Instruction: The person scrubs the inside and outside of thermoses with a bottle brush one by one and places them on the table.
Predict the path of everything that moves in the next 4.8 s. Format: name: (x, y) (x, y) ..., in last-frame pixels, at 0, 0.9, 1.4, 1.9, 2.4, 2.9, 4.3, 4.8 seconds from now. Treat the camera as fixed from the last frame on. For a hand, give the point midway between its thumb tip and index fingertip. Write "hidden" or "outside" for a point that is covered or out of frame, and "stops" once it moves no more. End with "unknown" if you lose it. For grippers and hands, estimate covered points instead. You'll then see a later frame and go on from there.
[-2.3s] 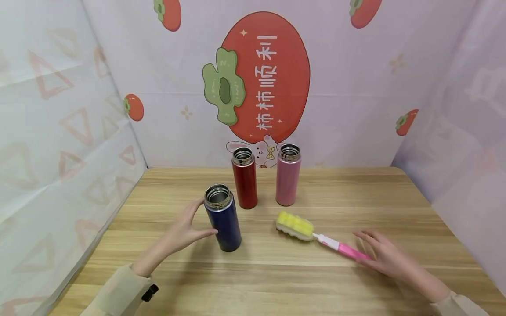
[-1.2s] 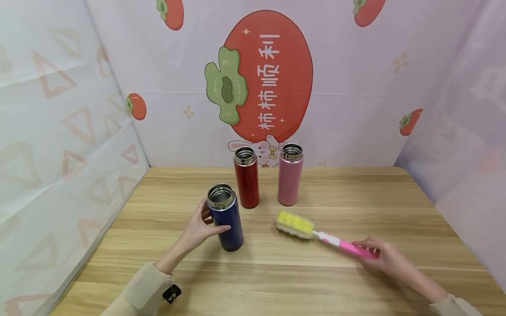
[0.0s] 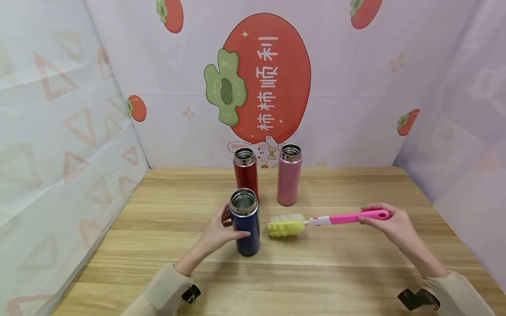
blue thermos: (246, 226) (268, 232) stops
bottle brush with pink handle and yellow sponge: (327, 220) (317, 202) (312, 200) (328, 175) (348, 157) (347, 153) (298, 139) (276, 146)
left hand: (243, 217) (267, 224) stops
right hand: (364, 215) (349, 187) (338, 186) (365, 158) (395, 135) (396, 128) (312, 84) (276, 104)

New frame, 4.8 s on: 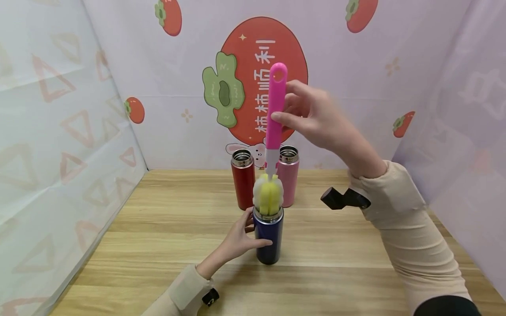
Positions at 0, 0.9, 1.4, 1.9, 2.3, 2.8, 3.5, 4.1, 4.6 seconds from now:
blue thermos: (268, 234) (268, 234) (268, 234) (268, 234) (268, 234) (257, 234) (249, 239) (244, 243) (241, 241)
bottle brush with pink handle and yellow sponge: (273, 147) (270, 163) (268, 176) (267, 201) (269, 204) (280, 211) (291, 217) (308, 214) (312, 211)
left hand: (267, 225) (267, 225) (266, 225) (266, 225) (267, 224) (264, 228) (259, 238) (252, 243) (251, 240)
right hand: (273, 106) (269, 132) (266, 149) (263, 183) (266, 187) (292, 196) (327, 200) (349, 196) (351, 195)

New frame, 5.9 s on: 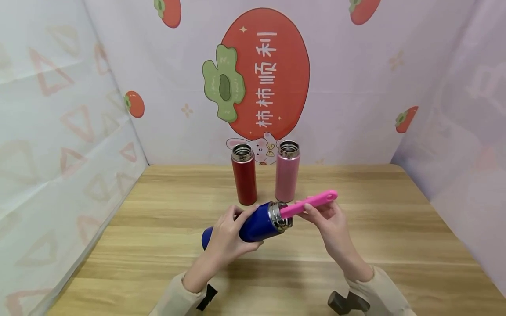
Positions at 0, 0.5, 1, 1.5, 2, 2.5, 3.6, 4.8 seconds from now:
blue thermos: (249, 227) (249, 223) (245, 223) (242, 221) (240, 222) stops
bottle brush with pink handle and yellow sponge: (285, 212) (286, 209) (301, 204) (318, 197) (326, 196) (332, 193) (320, 192) (305, 197)
left hand: (261, 226) (262, 223) (257, 221) (254, 221) stops
right hand: (311, 206) (315, 201) (340, 190) (361, 184) (370, 183) (376, 180) (360, 178) (340, 182)

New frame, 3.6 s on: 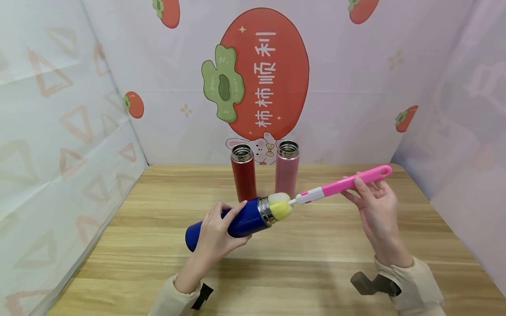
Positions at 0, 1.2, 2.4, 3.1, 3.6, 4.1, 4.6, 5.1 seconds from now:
blue thermos: (236, 225) (238, 224) (248, 226) (243, 228) (240, 229) (240, 227) (254, 225) (252, 225)
bottle brush with pink handle and yellow sponge: (319, 192) (304, 197) (290, 206) (310, 201) (319, 199) (317, 199) (293, 207) (291, 208)
left hand: (249, 221) (251, 221) (261, 223) (255, 227) (252, 226) (254, 225) (268, 225) (266, 223)
right hand: (359, 177) (340, 182) (326, 192) (349, 184) (359, 184) (357, 183) (320, 199) (321, 200)

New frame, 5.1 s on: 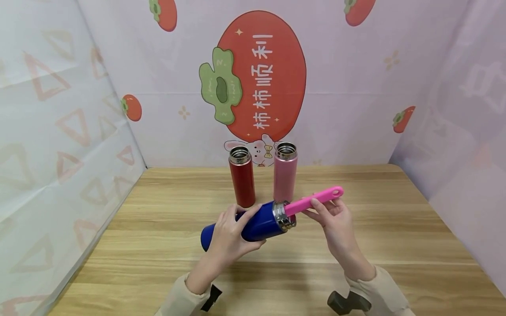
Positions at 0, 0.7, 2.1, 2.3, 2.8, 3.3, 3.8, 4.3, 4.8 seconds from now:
blue thermos: (251, 227) (246, 228) (238, 233) (237, 233) (235, 232) (232, 232) (229, 231) (226, 232) (231, 235)
bottle brush with pink handle and yellow sponge: (289, 210) (299, 206) (318, 205) (321, 203) (328, 202) (335, 199) (341, 196) (345, 192) (332, 186)
left hand: (264, 226) (259, 226) (250, 231) (249, 231) (247, 230) (244, 230) (241, 229) (237, 230) (242, 233)
right hand: (319, 201) (337, 194) (359, 192) (362, 190) (372, 189) (378, 185) (388, 183) (392, 179) (377, 173)

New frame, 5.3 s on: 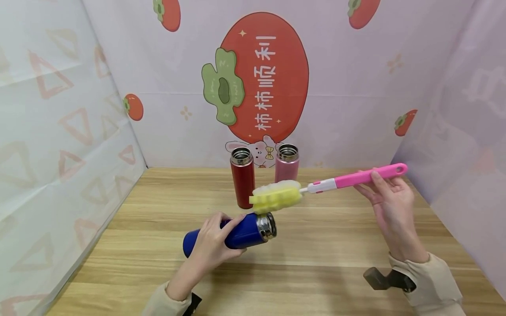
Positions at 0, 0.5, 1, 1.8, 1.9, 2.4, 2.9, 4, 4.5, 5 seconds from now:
blue thermos: (232, 236) (231, 231) (229, 229) (229, 236) (231, 238) (234, 237) (237, 241) (253, 238) (248, 227) (247, 224)
bottle brush with pink handle and yellow sponge: (330, 184) (331, 194) (333, 207) (335, 193) (335, 191) (340, 192) (342, 199) (327, 180) (316, 200) (311, 222)
left hand: (245, 234) (244, 229) (241, 226) (241, 235) (242, 237) (242, 228) (235, 217) (244, 207) (234, 198) (231, 194)
right hand: (376, 173) (377, 178) (375, 186) (375, 177) (376, 175) (382, 176) (385, 182) (369, 166) (354, 180) (342, 193)

